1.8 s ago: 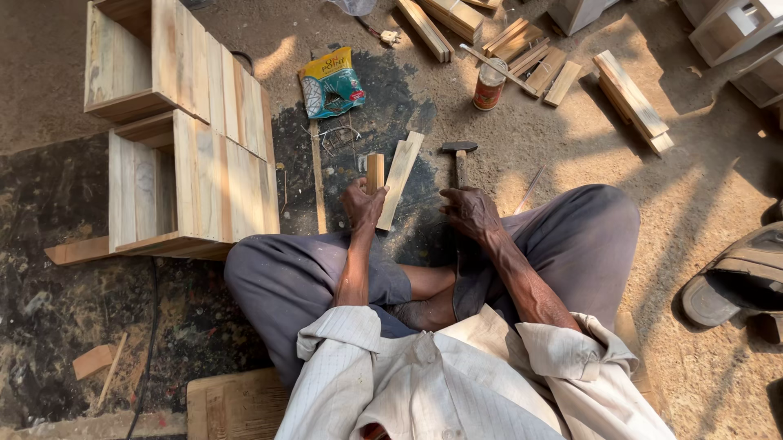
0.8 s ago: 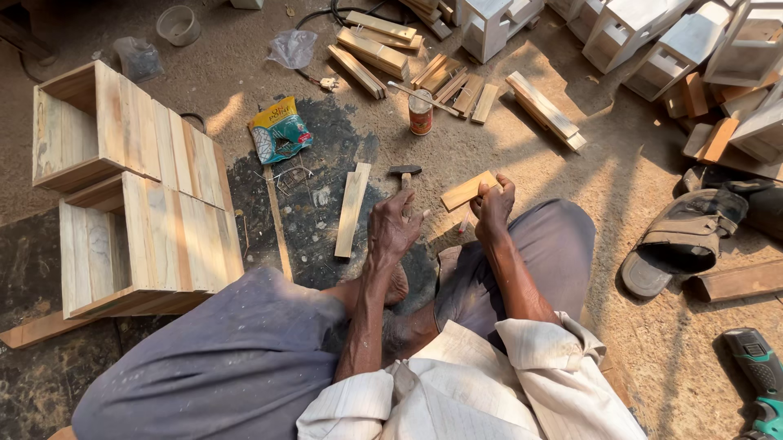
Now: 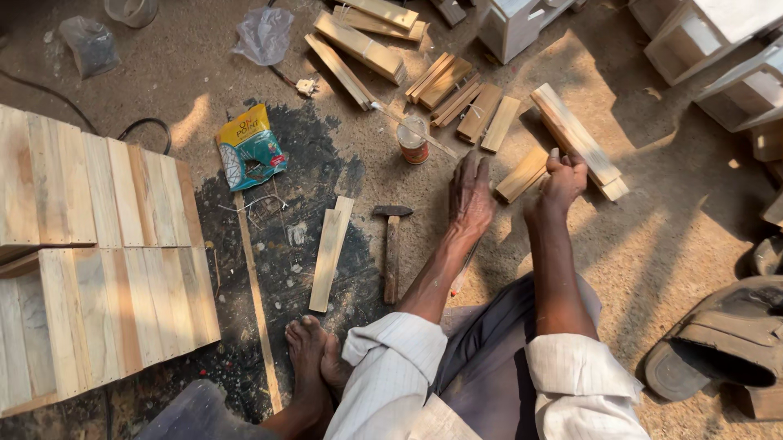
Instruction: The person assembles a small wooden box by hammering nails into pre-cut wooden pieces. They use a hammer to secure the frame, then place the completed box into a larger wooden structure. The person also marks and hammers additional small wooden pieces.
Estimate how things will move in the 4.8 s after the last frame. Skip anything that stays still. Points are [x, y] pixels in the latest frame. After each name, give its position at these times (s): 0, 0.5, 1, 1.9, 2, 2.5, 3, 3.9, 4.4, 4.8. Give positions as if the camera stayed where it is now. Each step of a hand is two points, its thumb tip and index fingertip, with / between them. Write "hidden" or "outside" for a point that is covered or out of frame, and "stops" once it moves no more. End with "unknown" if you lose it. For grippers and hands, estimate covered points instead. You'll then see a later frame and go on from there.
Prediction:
short tan wooden piece: [480, 112] [480, 112] [497, 132] [511, 147] [515, 147] [518, 157] stops
short reddish-brown wooden piece: [455, 103] [455, 103] [455, 103] [455, 103] [455, 103] [459, 107] [470, 130] [473, 141] [473, 154] [468, 186]
left hand: [483, 189]/[482, 159] [489, 156]/[483, 121] [488, 166]/[483, 149] [484, 162]/[489, 143] [487, 155]/[488, 137] [471, 154]/[450, 122] [478, 179]/[471, 151] [480, 171]/[457, 151] [475, 187]/[459, 165] [470, 211]/[461, 198]
right hand: [547, 155]/[569, 144] [551, 154]/[564, 138] [553, 152]/[558, 144] [528, 152]/[527, 145] [533, 148]/[530, 144] [533, 146]/[528, 144] [534, 145]/[527, 144] [507, 177]/[514, 152] [505, 172]/[516, 153] [496, 170]/[504, 129]

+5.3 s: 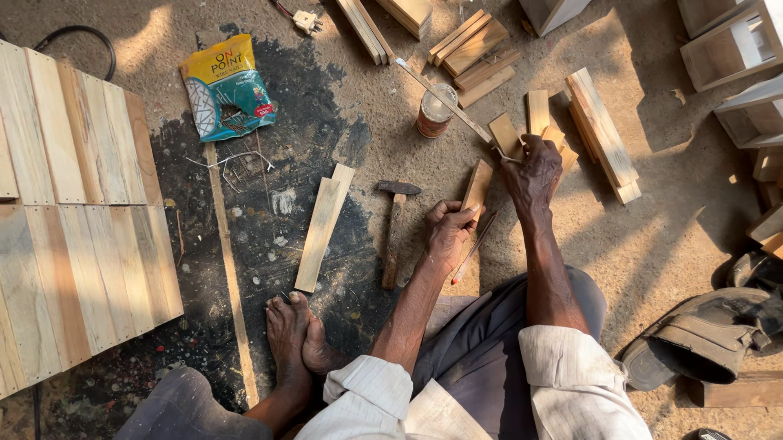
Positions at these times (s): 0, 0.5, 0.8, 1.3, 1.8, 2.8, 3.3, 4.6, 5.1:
short reddish-brown wooden piece: [477, 189] [492, 182] [506, 186] [502, 193] [466, 187] [394, 199] [421, 197] [431, 212] [422, 195]
short light-brown wooden piece: [505, 137] [561, 180] [526, 187] [529, 188] [484, 187] [416, 197] [435, 207] [441, 218] [431, 200]
loop of white string: [503, 155] [539, 212] [529, 205] [527, 210] [495, 210] [532, 196] [603, 221] stops
left hand: [471, 209]/[463, 205] [481, 210]/[472, 203] [494, 216]/[486, 207] [504, 232]/[494, 215] [478, 213]/[460, 175] [388, 182]/[396, 170] [430, 200]/[428, 174] [455, 236]/[440, 198] [441, 211]/[420, 174]
right hand: [510, 149]/[522, 129] [543, 210]/[543, 186] [514, 209]/[518, 192] [507, 203]/[511, 195] [484, 204]/[489, 180] [546, 202]/[529, 185] [434, 240]/[446, 197] [436, 223]/[441, 199] [426, 227]/[445, 189]

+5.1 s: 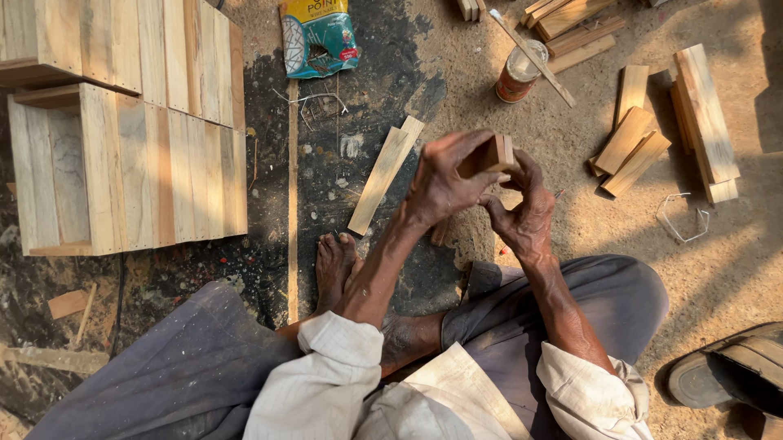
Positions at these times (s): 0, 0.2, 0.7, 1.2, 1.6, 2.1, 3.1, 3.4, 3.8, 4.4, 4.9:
short reddish-brown wooden piece: [488, 155] [420, 45] [370, 157] [390, 168] [388, 166] [397, 158] [406, 190] [393, 185] [402, 183] [395, 181] [392, 183]
short light-brown wooden piece: [502, 152] [429, 48] [376, 158] hidden hidden hidden hidden [395, 189] [404, 186] [397, 185] [393, 187]
long pale wooden slat: [379, 181] [379, 181] [379, 181] [394, 150] [394, 152] [399, 149] [387, 203] [387, 193] [396, 190] [392, 190] [384, 193]
long pale wooden slat: [400, 153] [400, 153] [400, 153] [404, 142] [402, 144] [405, 142] [381, 212] [388, 198] [397, 196] [394, 196] [386, 197]
red and clear pen: [512, 232] [512, 232] [512, 232] [512, 232] [512, 232] [512, 232] [512, 232] [512, 232] [512, 232] [475, 205] [417, 176]
left hand: [506, 172]/[492, 132] [437, 81]/[418, 44] [378, 172]/[364, 158] [388, 192]/[377, 146] [384, 186]/[372, 137] [389, 179]/[382, 131] [405, 204]/[409, 160] [397, 211]/[390, 177] [398, 208]/[387, 172] [391, 208]/[363, 168] [393, 205]/[382, 179]
right hand: [486, 190]/[514, 152] [486, 180]/[515, 141] [497, 179]/[506, 157] [492, 182]/[499, 158] [488, 181]/[499, 159] [486, 182]/[496, 160] [430, 218]/[405, 175] [420, 206]/[402, 167] [541, 218]/[556, 186] [506, 214]/[509, 186] [413, 176]/[413, 172]

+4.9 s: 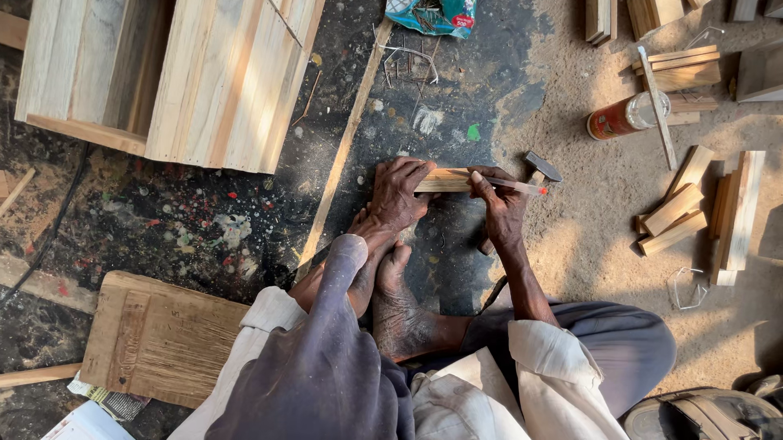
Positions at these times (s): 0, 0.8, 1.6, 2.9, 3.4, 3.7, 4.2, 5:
short reddish-brown wooden piece: [445, 174] [446, 173] [452, 173] [452, 172] [453, 171] [452, 171] [399, 129] [406, 104]
short light-brown wooden piece: [445, 178] [447, 177] [452, 176] [452, 177] [453, 176] [452, 176] [399, 136] [405, 111]
long pale wooden slat: [444, 183] [448, 183] [453, 183] [453, 183] [456, 183] [456, 183] [401, 143] [381, 127]
long pale wooden slat: [444, 188] [448, 189] [452, 189] [454, 189] [456, 189] [456, 189] [401, 149] [385, 149]
red and clear pen: [510, 185] [495, 191] [494, 198] [509, 204] [501, 208] [526, 207] [591, 210] [571, 210]
left hand: [433, 194]/[433, 166] [433, 195]/[433, 166] [431, 196]/[433, 167] [434, 195]/[434, 164] [433, 196]/[433, 165] [433, 196]/[433, 164] [381, 151]/[379, 121] [372, 167]/[383, 154]
right hand: [477, 176]/[473, 171] [471, 181]/[469, 174] [471, 187]/[467, 180] [485, 195]/[482, 186] [479, 200]/[474, 190] [504, 197]/[501, 189] [569, 227]/[583, 229] [497, 218]/[504, 192]

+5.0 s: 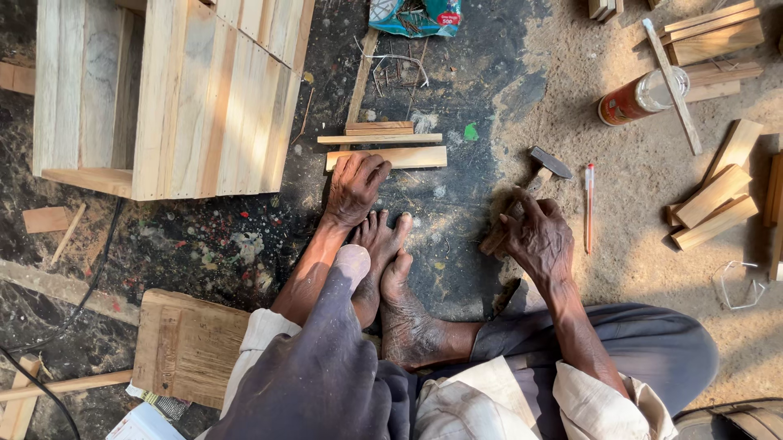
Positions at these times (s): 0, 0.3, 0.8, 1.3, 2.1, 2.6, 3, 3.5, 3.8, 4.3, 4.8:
long pale wooden slat: [388, 159] [395, 162] [409, 165] stops
left hand: [378, 177]/[386, 164] [385, 179]/[397, 168] [381, 82]/[396, 78] [368, 60]/[374, 55] outside [384, 79]/[397, 57] [393, 69]/[401, 49] [408, 60]/[411, 43] [410, 59]/[409, 43] [406, 60]/[407, 51] [402, 55]/[406, 52]
right hand: [508, 219]/[515, 191] [518, 221]/[521, 208] [518, 219]/[521, 205] [516, 216]/[518, 204] stops

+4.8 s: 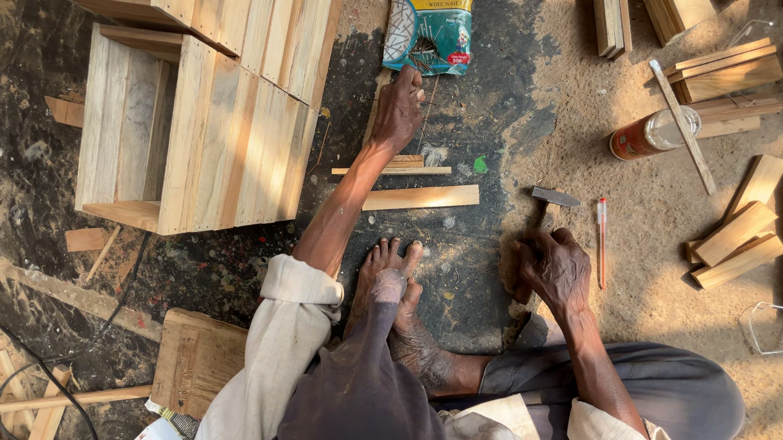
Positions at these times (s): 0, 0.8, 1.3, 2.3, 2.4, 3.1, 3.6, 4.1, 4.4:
hammer with wooden handle: [544, 220] [547, 226] [546, 227] [554, 215] [540, 221] [513, 216] stops
small metal nail: [420, 88] [462, 201] [464, 204] [477, 197] stops
left hand: [416, 92]/[420, 90] [468, 204]/[471, 199] [468, 207]/[473, 201] [475, 196]/[477, 188] [475, 197]/[478, 187] [476, 198]/[476, 186] [474, 199]/[472, 183] [481, 200]/[475, 183] [474, 203]/[474, 179]
right hand: [521, 246]/[527, 234] [522, 248]/[529, 236] [522, 249]/[529, 236] [528, 244]/[576, 211] [524, 243]/[565, 212] [524, 243]/[523, 212] [518, 248]/[516, 218] [528, 246]/[525, 216] [522, 245]/[519, 215]

